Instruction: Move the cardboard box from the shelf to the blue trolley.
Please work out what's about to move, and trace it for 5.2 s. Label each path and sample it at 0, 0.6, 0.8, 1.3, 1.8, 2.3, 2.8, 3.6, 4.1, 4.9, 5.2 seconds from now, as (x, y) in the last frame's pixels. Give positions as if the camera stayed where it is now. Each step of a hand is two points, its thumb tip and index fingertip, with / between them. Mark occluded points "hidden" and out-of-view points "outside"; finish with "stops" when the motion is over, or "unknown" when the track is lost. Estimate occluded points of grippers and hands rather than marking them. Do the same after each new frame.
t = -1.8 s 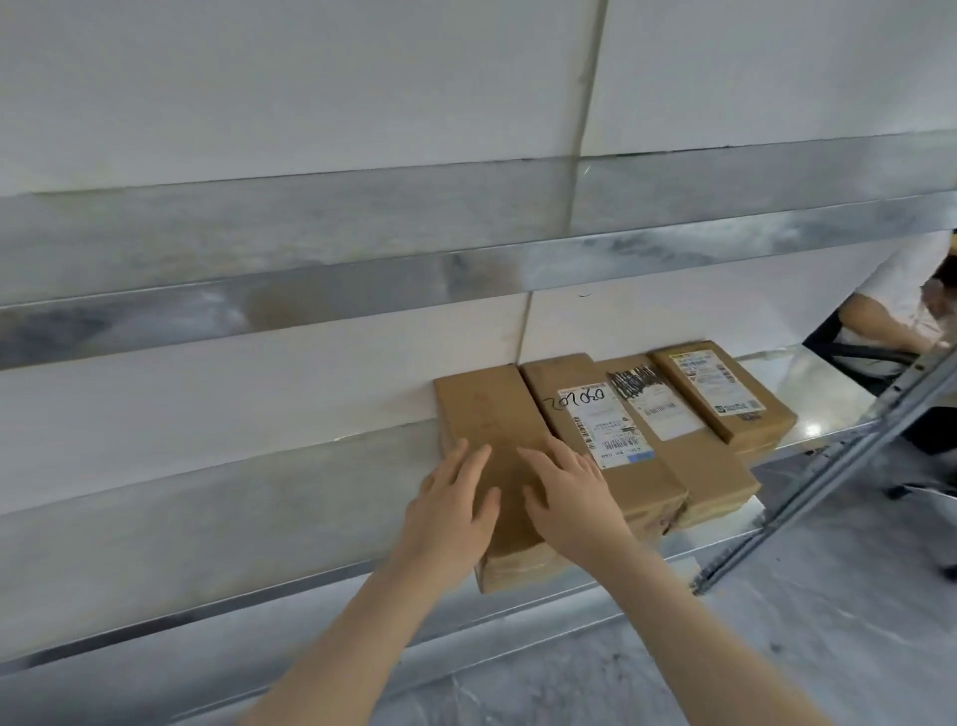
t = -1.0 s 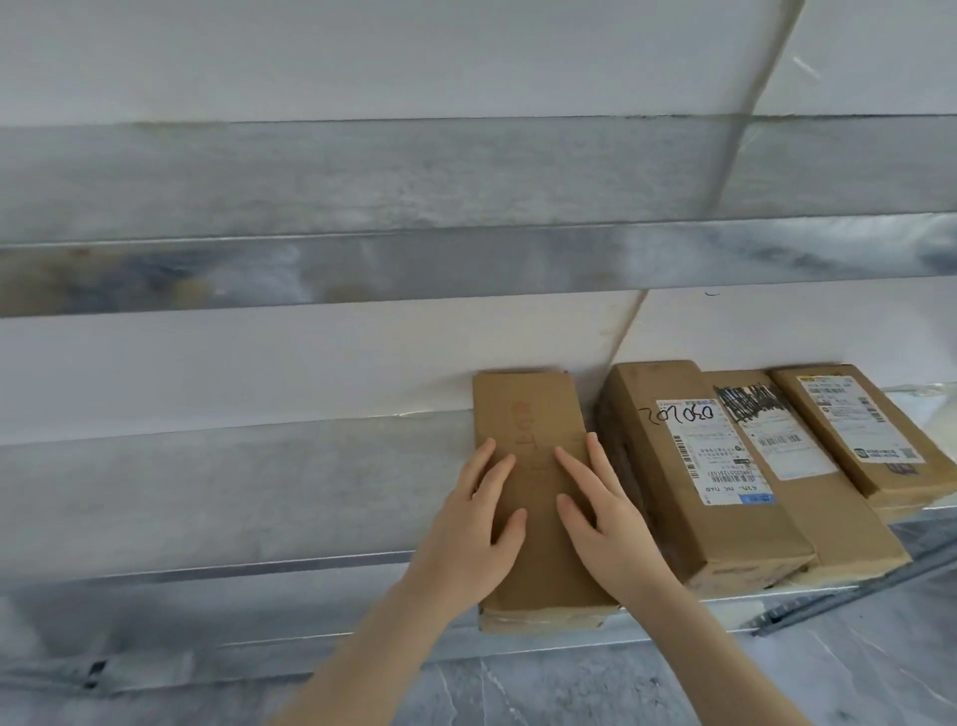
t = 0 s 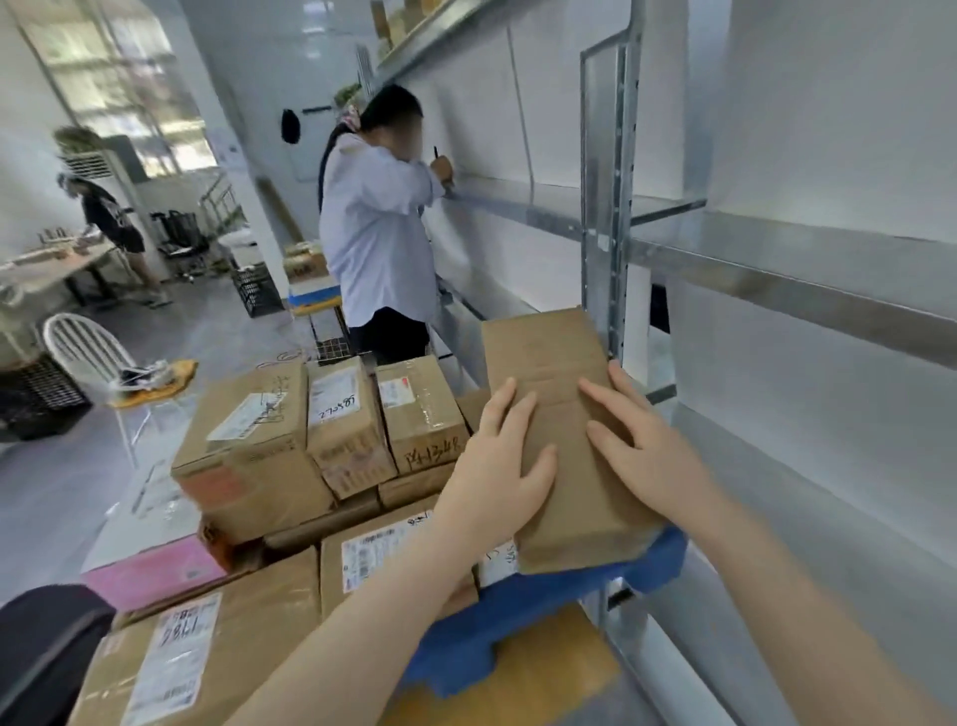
plain long cardboard box: (565, 434) (504, 377) (500, 385) stops
cardboard box with handwritten number on label: hidden hidden hidden hidden hidden hidden hidden outside (681, 519) (574, 337) (566, 356)
left hand: (556, 446)/(537, 391) (501, 365)/(482, 344) (493, 374)/(481, 356) (518, 371)/(509, 345) outside unknown
right hand: (584, 423)/(575, 376) (512, 352)/(502, 331) (508, 360)/(499, 342) (554, 361)/(546, 340) outside unknown

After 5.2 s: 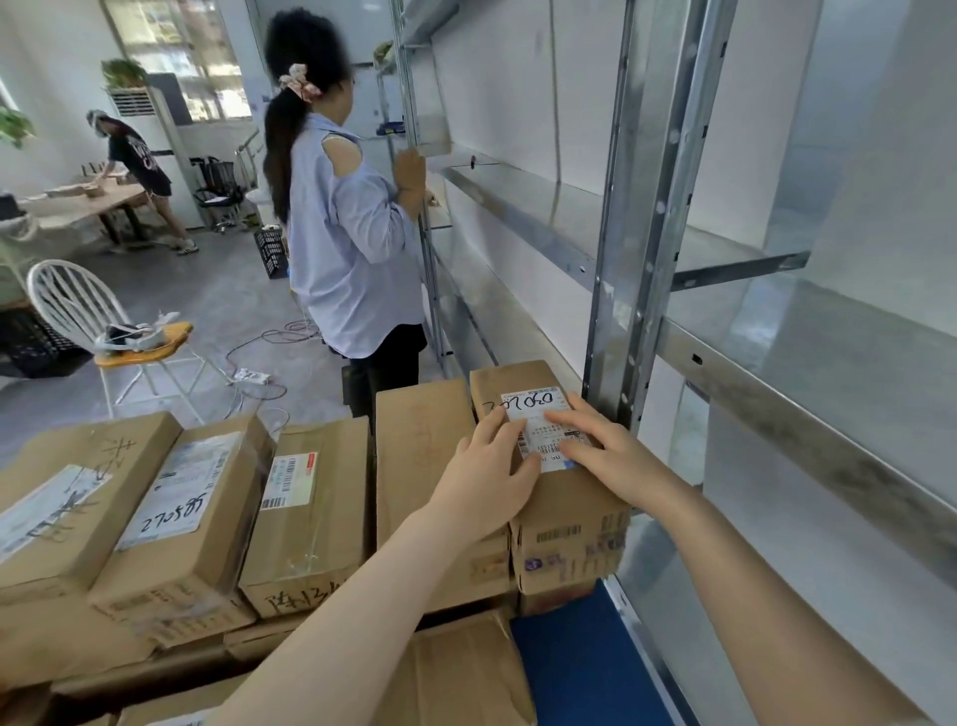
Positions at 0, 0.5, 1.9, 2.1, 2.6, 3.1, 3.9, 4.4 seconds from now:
cardboard box with handwritten number on label: (544, 461) (543, 454) hidden hidden hidden hidden (559, 424) (559, 424)
left hand: (536, 450)/(522, 412) (559, 474)/(554, 424) unknown
right hand: (555, 438)/(539, 408) (630, 505)/(613, 465) unknown

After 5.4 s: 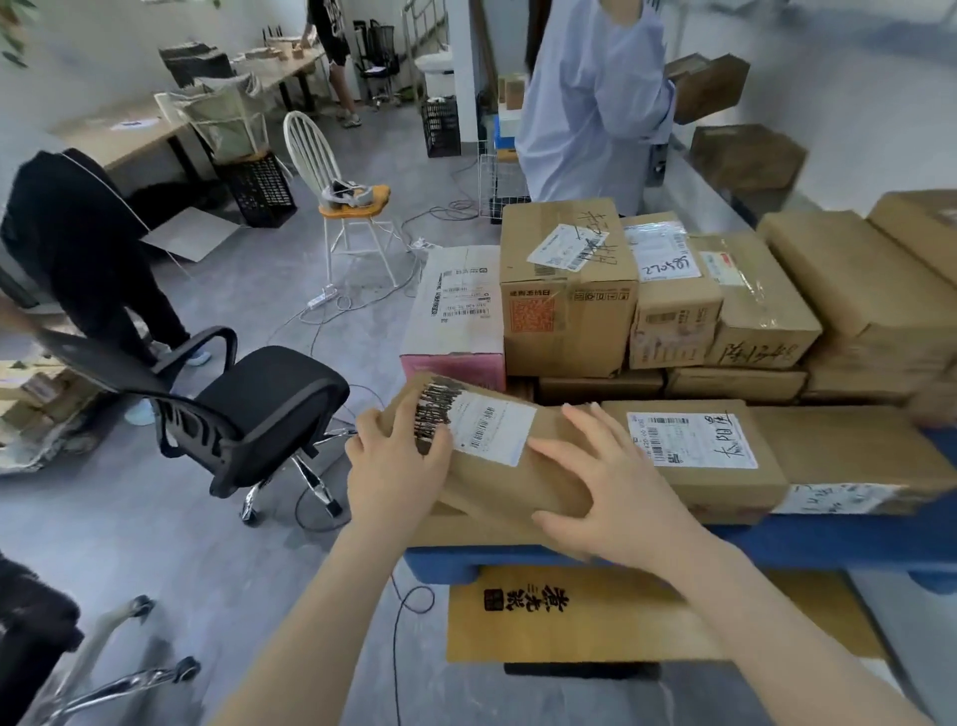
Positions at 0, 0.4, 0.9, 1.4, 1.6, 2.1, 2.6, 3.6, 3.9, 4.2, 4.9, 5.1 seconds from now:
cardboard box with scribbled-out label: (501, 457) (500, 424) stops
small cardboard box with yellow-cornered label: hidden hidden hidden hidden hidden hidden hidden hidden hidden hidden (933, 612) (802, 499)
left hand: (442, 426)/(419, 392) (443, 423)/(405, 397) (451, 421)/(436, 382) outside outside unknown
right hand: (536, 516)/(531, 436) (546, 455)/(542, 388) (543, 435)/(549, 386) outside unknown

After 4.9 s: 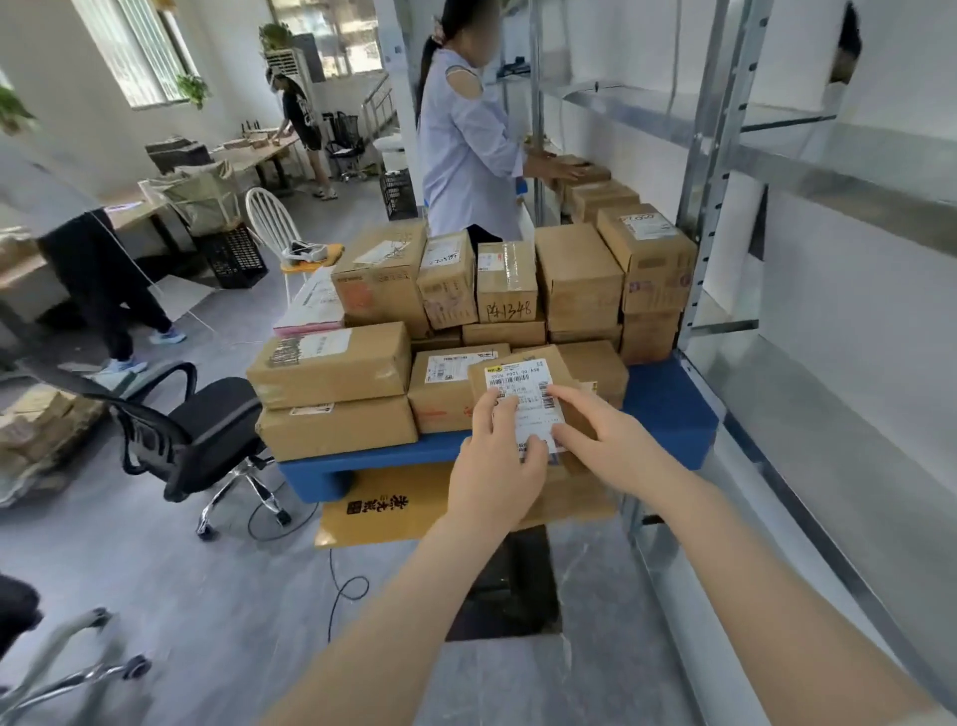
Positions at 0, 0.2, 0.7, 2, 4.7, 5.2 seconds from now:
small cardboard box with yellow-cornered label: (531, 419) (495, 379) (461, 359) (456, 336) stops
left hand: (537, 433)/(513, 393) (497, 370)/(470, 345) (457, 344)/(440, 328) (320, 321)/(314, 308) unknown
right hand: (552, 421)/(546, 379) (509, 360)/(496, 330) (472, 333)/(453, 312) (465, 336)/(460, 303) (451, 257)/(458, 245) (572, 228)/(590, 216)

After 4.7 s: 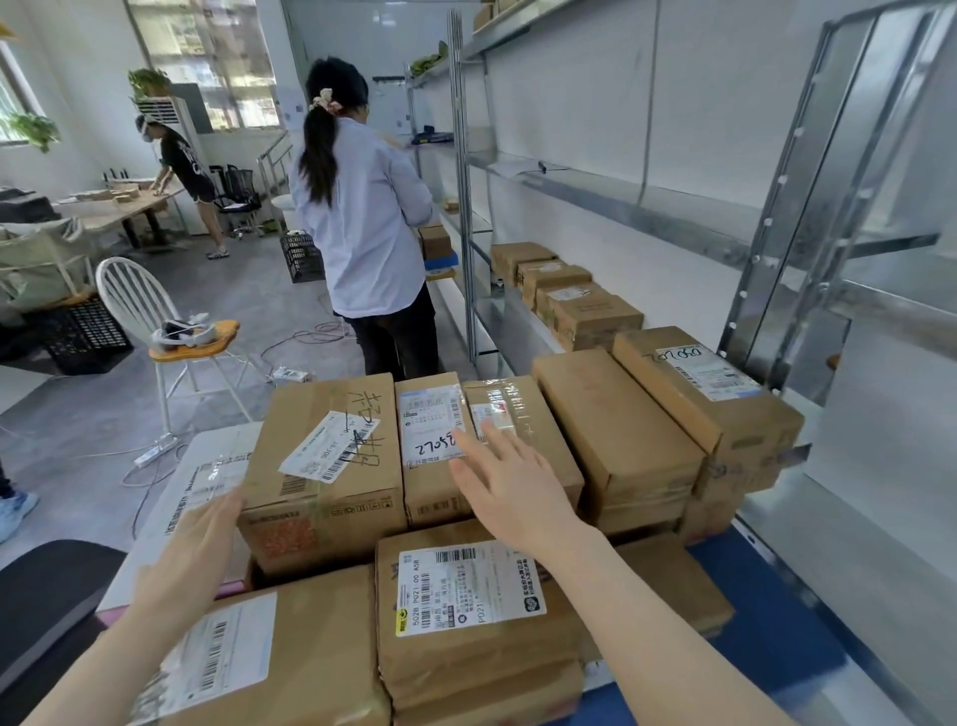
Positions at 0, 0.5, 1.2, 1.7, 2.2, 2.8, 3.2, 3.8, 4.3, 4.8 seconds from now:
right hand: (454, 461)/(454, 424) (647, 407)/(654, 375) (648, 411)/(658, 385) (616, 436)/(609, 410) (706, 421)/(706, 393) (691, 431)/(681, 396) (638, 475)/(628, 436) (533, 617)/(518, 551) (591, 530)/(584, 480) (595, 525)/(592, 479)

